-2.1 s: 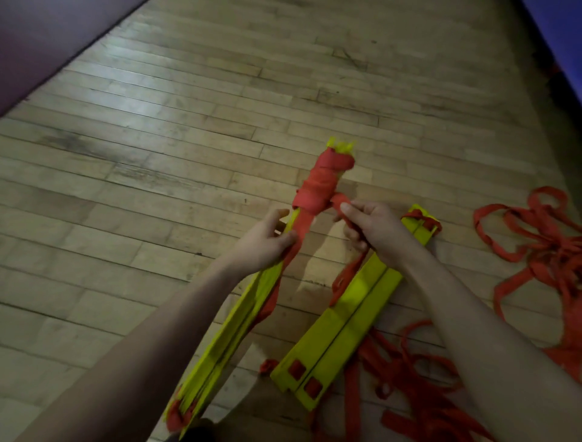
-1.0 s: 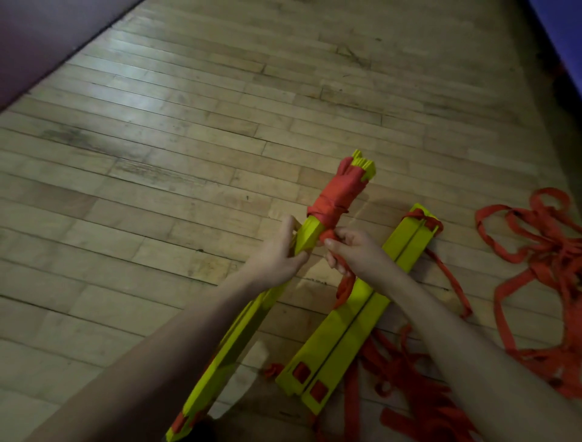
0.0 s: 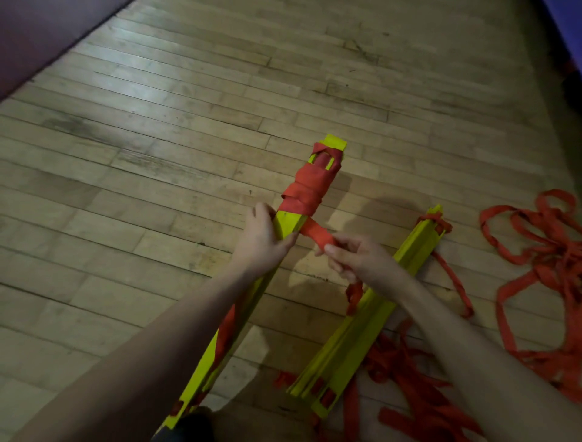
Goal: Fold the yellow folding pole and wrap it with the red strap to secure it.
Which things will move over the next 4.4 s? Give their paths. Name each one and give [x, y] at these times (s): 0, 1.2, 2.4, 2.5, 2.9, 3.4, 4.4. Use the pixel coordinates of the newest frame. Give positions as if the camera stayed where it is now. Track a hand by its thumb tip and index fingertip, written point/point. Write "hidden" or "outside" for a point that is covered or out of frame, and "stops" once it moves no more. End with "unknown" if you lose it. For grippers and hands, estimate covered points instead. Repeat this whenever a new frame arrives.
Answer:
yellow slat bundle wrapped in red: [273, 251] [277, 271] [285, 249] [283, 246] [291, 257] [276, 239] [277, 264]
long red strap: [326, 241] [343, 231] [335, 247] [335, 253] [343, 254] [325, 255] [331, 254]
left hand: [296, 230]/[273, 213] [305, 239]/[284, 220] [304, 242]/[290, 225] [300, 245]/[286, 227] [305, 255]/[294, 234] [291, 232]/[269, 221] [296, 253]/[282, 235]
right hand: [325, 248]/[316, 254] [342, 232]/[336, 243] [329, 246]/[324, 257] [332, 255]/[327, 267] [333, 243]/[327, 255] [319, 258]/[317, 271] [325, 247]/[321, 257]

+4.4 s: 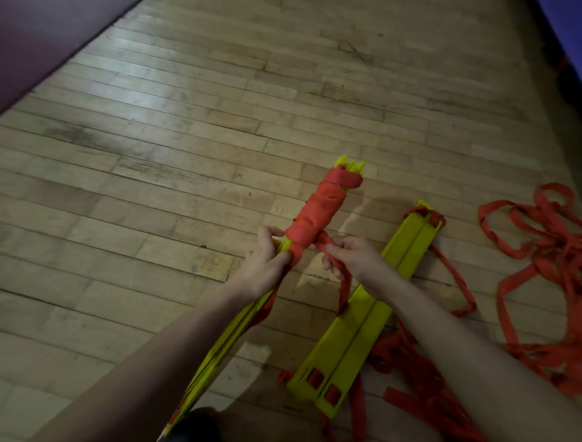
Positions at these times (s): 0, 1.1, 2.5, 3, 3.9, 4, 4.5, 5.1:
yellow slat bundle wrapped in red: [277, 264] [276, 247] [284, 264] [284, 245] [289, 265] [289, 265] [284, 262] [277, 265]
long red strap: [331, 252] [319, 248] [327, 257] [325, 277] [327, 237] [329, 239] [326, 265] [322, 242]
left hand: [296, 252]/[282, 235] [292, 240]/[267, 216] [302, 238]/[279, 214] [296, 241]/[279, 218] [298, 257]/[290, 242] [300, 258]/[291, 240] [303, 243]/[287, 225] [304, 249]/[278, 234]
right hand: [324, 246]/[321, 256] [319, 247]/[311, 259] [319, 248]/[312, 263] [322, 260]/[308, 281] [323, 236]/[315, 245] [324, 237]/[316, 247] [316, 263]/[307, 269] [319, 239]/[308, 249]

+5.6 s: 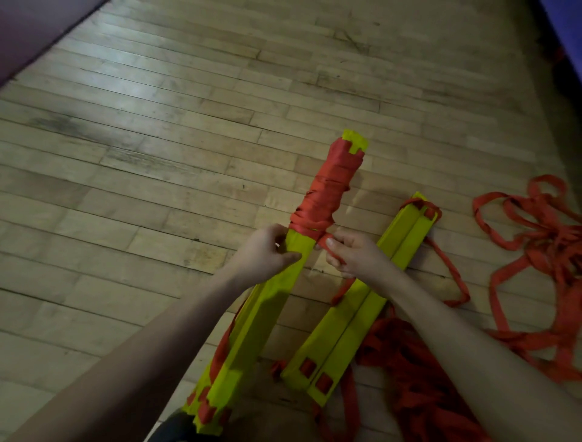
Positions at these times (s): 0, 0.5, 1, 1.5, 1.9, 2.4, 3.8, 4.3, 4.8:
yellow slat bundle wrapped in red: [287, 264] [277, 252] [273, 256] [276, 252] [288, 260] [289, 242] [300, 249] [254, 277] [281, 281]
long red strap: [327, 243] [314, 260] [304, 232] [306, 258] [317, 241] [318, 259] [365, 309] [275, 315] [295, 315]
left hand: [301, 253]/[293, 238] [291, 240]/[277, 227] [286, 247]/[275, 229] [294, 251]/[274, 228] [299, 260]/[289, 237] [303, 245]/[290, 224] [334, 244]/[316, 216] [276, 278]/[264, 245] [298, 282]/[280, 251]
right hand: [326, 240]/[318, 251] [309, 258]/[302, 261] [304, 239]/[298, 240] [307, 264]/[303, 266] [316, 244]/[317, 249] [312, 252]/[311, 259] [342, 271]/[343, 289] [293, 293]/[284, 291] [341, 300]/[377, 279]

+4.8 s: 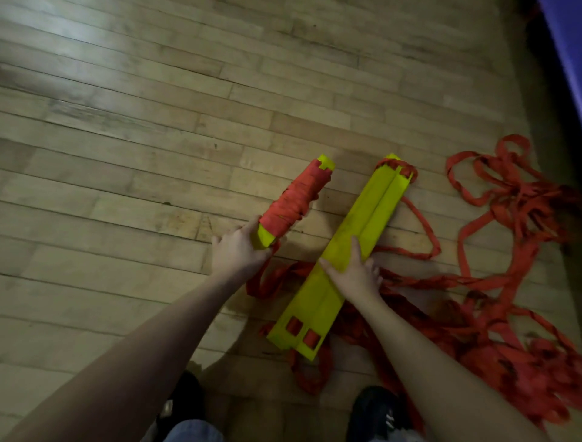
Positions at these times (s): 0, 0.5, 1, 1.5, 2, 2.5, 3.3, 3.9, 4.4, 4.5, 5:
yellow slat bundle wrapped in red: [260, 242] [265, 232] [249, 216] [199, 210] [185, 207] [142, 94] [369, 240] [306, 209] [307, 217] [284, 214] [294, 220]
stack of yellow slats: [346, 255] [354, 247] [347, 217] [329, 166] [335, 176] stops
long red strap: [268, 283] [268, 283] [268, 283] [268, 283] [268, 283] [295, 155] [478, 295] [348, 213] [360, 237] [341, 220] [342, 214]
left hand: [278, 241]/[258, 212] [280, 234]/[263, 203] [263, 221]/[246, 191] [218, 208]/[199, 186] [207, 198]/[192, 172] [192, 72]/[172, 16] [416, 211]/[386, 106] [327, 219]/[310, 168] [309, 229]/[291, 181] [297, 218]/[274, 183] [314, 234]/[287, 206]
right hand: [321, 258]/[356, 237] [333, 241]/[369, 227] [354, 200]/[376, 187] [319, 179]/[342, 166] [233, 166]/[223, 167] [254, 116]/[242, 140] [423, 165]/[443, 190] [324, 213]/[342, 233] [339, 208]/[342, 224] [333, 223]/[330, 229] [333, 216]/[340, 229]

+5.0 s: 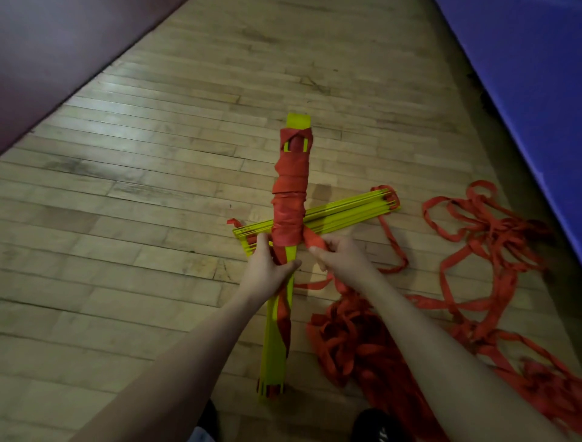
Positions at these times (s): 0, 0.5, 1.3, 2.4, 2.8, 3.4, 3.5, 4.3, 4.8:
yellow slat bundle wrapped in red: [285, 253] [286, 256] [286, 260] [296, 263] [300, 259] [293, 260] [295, 261] [290, 250] [293, 269]
long red strap: [318, 246] [315, 254] [318, 264] [323, 266] [330, 261] [322, 263] [322, 264] [319, 265] [332, 266]
left hand: [300, 262]/[279, 244] [294, 260]/[281, 243] [297, 270]/[272, 239] [301, 267]/[281, 246] [307, 282]/[296, 251] [299, 274]/[284, 257] [301, 274]/[287, 258] [297, 267]/[273, 250] [306, 275]/[287, 247]
right hand: [311, 248]/[314, 255] [311, 255]/[317, 270] [307, 271]/[305, 273] [315, 271]/[315, 278] [318, 266]/[317, 270] [312, 274]/[303, 268] [311, 274]/[304, 268] [308, 277]/[300, 275] [320, 261]/[306, 264]

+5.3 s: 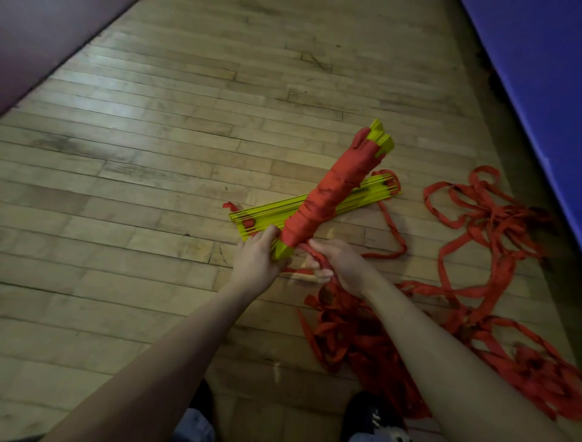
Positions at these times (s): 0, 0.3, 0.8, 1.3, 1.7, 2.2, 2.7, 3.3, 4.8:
yellow slat bundle wrapped in red: [286, 244] [298, 249] [296, 243] [295, 238] [281, 243] [290, 256] [284, 242] [288, 262] [300, 241]
long red strap: [320, 258] [329, 257] [325, 265] [324, 261] [312, 260] [323, 265] [310, 254] [321, 252] [334, 259]
left hand: [289, 257]/[277, 235] [291, 261]/[288, 250] [300, 267]/[289, 244] [298, 267]/[285, 243] [286, 264]/[271, 243] [297, 268]/[281, 243] [286, 258]/[269, 244] [299, 262]/[287, 254] [298, 255]/[295, 237]
right hand: [307, 241]/[296, 251] [324, 243]/[309, 257] [310, 250]/[309, 263] [314, 248]/[310, 265] [301, 255]/[292, 263] [313, 263]/[308, 270] [300, 258]/[295, 264] [310, 254]/[310, 259] [321, 241]/[318, 258]

